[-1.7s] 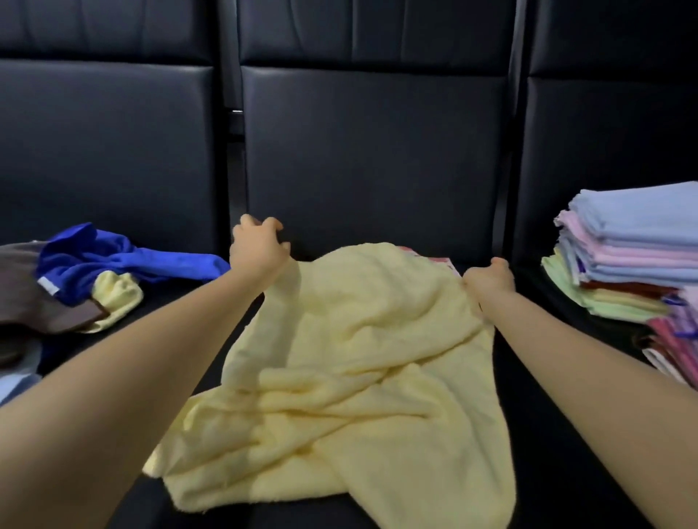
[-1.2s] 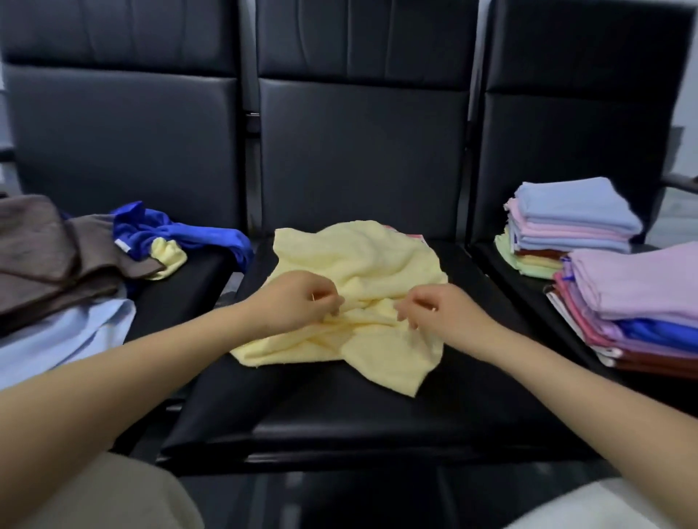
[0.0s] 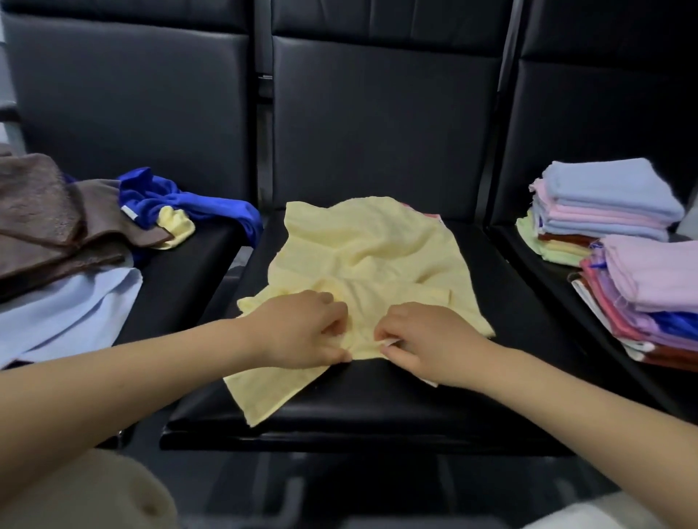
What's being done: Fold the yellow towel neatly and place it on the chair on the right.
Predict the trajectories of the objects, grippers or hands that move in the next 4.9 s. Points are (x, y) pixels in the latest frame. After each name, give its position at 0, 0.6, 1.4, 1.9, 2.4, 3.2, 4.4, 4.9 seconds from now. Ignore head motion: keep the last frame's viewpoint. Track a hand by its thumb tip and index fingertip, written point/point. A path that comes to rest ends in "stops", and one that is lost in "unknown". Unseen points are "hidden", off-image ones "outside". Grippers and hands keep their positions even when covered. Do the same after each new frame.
pale yellow towel: (365, 286) (364, 277) (367, 280) (372, 282) (377, 282) (395, 314) (386, 304) (410, 145)
left hand: (352, 350)/(336, 329) (314, 230)/(314, 244) (313, 251)/(308, 261) (299, 237)/(297, 258) (303, 217)/(296, 234) (297, 212)/(294, 236) (296, 199)/(303, 210) outside
right hand: (375, 341)/(371, 334) (414, 278)/(403, 289) (433, 275)/(440, 295) (462, 266)/(469, 279) (450, 273)/(467, 286) (477, 261)/(476, 262) (475, 254)/(470, 250) outside

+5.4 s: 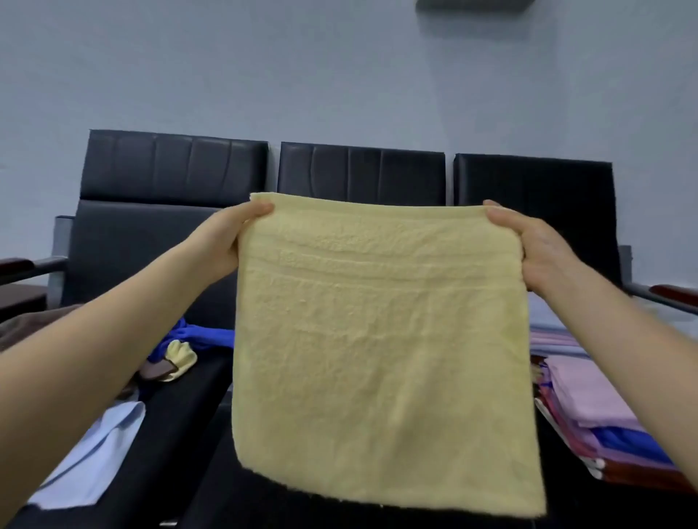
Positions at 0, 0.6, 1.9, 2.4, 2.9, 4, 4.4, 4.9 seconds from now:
pale yellow towel: (384, 354) (368, 437) (359, 426) (353, 433) (351, 422) (364, 454) (363, 435) (359, 434)
left hand: (275, 205)/(279, 213) (282, 330)/(295, 329) (271, 446)/(261, 452) (251, 451)/(242, 450) (320, 454)/(317, 446) (292, 404)/(290, 413) (284, 385)/(288, 386) (285, 393)/(290, 380)
right hand: (482, 215)/(477, 207) (437, 353)/(427, 351) (368, 481)/(355, 466) (361, 524)/(358, 485) (358, 503)/(361, 480) (454, 404)/(451, 406) (444, 381)/(443, 380) (434, 410)/(454, 414)

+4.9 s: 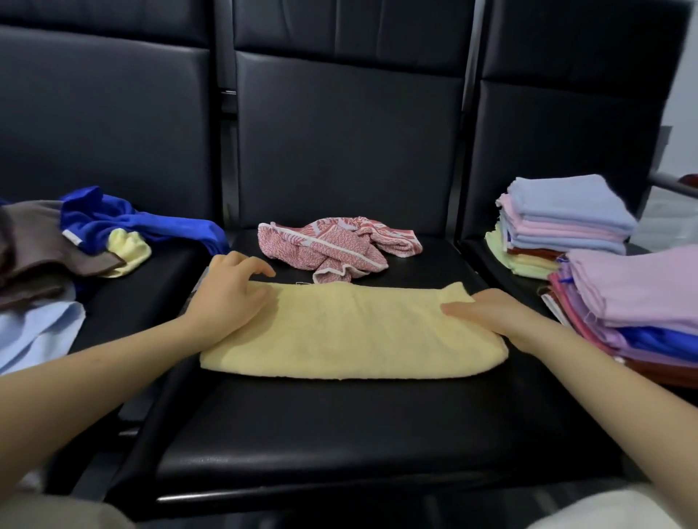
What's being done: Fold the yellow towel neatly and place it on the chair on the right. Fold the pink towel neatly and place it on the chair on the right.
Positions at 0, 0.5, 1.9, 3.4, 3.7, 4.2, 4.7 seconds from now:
pale yellow towel: (354, 332) (332, 334) (442, 263) (654, 282) stops
pink leaf-patterned towel: (338, 245) (338, 245) (338, 245) (339, 242) (329, 242) (381, 268) (376, 286)
left hand: (263, 287)/(269, 272) (304, 266)/(323, 288) (413, 234)/(405, 230) (278, 235)/(280, 247) (267, 231)/(262, 236) (335, 266)/(318, 283) (310, 247)/(312, 245)
right hand: (440, 306)/(459, 309) (359, 255)/(350, 272) (479, 228)/(481, 225) (356, 257)/(361, 252) (349, 221)/(353, 236) (464, 264)/(455, 269) (403, 335)/(398, 349)

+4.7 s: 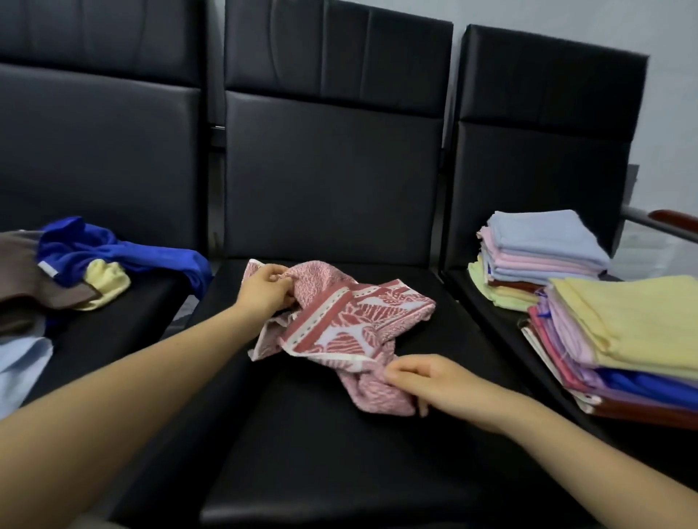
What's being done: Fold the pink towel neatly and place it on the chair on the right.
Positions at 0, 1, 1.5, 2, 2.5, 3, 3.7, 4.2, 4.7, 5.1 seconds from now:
pink leaf-patterned towel: (347, 325) (322, 297) (344, 275) (369, 397) (361, 404) (378, 409) (352, 381) (361, 381) (365, 391) (373, 418)
left hand: (289, 279)/(292, 277) (256, 268)/(258, 267) (271, 197)/(285, 200) (317, 340)/(309, 378) (299, 298)/(302, 310) (248, 303)/(246, 309) (285, 263)/(284, 272) (243, 283)/(244, 280) (237, 285)/(227, 289) (346, 417)/(340, 397)
right hand: (379, 372)/(374, 386) (393, 282)/(391, 276) (483, 217)/(467, 221) (408, 348)/(428, 359) (372, 308)/(382, 325) (422, 345)/(445, 348) (347, 273)/(353, 276) (405, 285)/(413, 290) (423, 303)/(421, 309) (409, 321)/(401, 319)

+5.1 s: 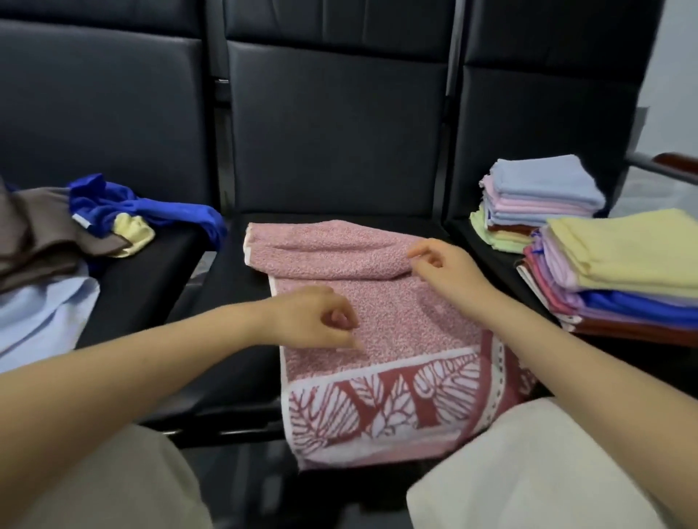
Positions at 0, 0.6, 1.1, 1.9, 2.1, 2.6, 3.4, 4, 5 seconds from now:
pink leaf-patterned towel: (382, 338) (344, 308) (341, 307) (350, 289) (351, 271) (338, 317) (351, 323) (360, 322) (347, 299)
left hand: (358, 337)/(353, 323) (304, 288)/(302, 286) (352, 411)/(352, 382) (293, 269)/(286, 271) (286, 239)/(280, 248) (281, 281)/(278, 293) (287, 280)/(288, 283) (287, 277)/(285, 278) (283, 218)/(279, 223)
right hand: (413, 259)/(406, 257) (385, 372)/(386, 342) (385, 373)/(400, 364) (414, 262)/(421, 267) (415, 220)/(414, 227) (372, 292)/(381, 299) (369, 262)/(375, 288) (424, 249)/(427, 253) (423, 236)/(424, 238)

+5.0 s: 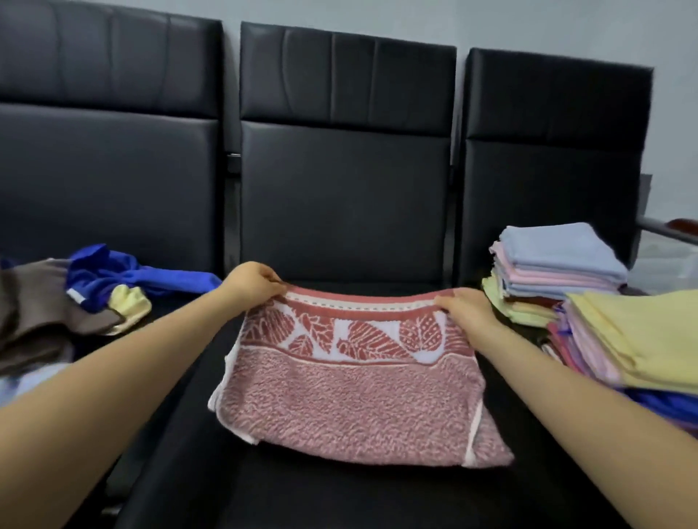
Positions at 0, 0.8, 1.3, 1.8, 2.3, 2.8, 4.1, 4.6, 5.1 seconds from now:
pink leaf-patterned towel: (354, 376) (345, 345) (363, 243) (346, 392) (335, 382) (333, 364) (350, 385) (350, 365) (360, 361)
left hand: (287, 288)/(283, 292) (276, 252)/(271, 254) (234, 116)/(240, 121) (259, 273)/(258, 275) (288, 283)/(276, 266) (360, 406)/(358, 398) (353, 475)/(370, 451) (352, 396)/(330, 396) (280, 374)/(247, 384)
right hand: (434, 304)/(435, 307) (437, 273)/(434, 277) (505, 121)/(503, 129) (447, 277)/(446, 279) (428, 288)/(423, 272) (414, 385)/(445, 411) (455, 430)/(450, 401) (400, 441)/(405, 419) (475, 380)/(462, 379)

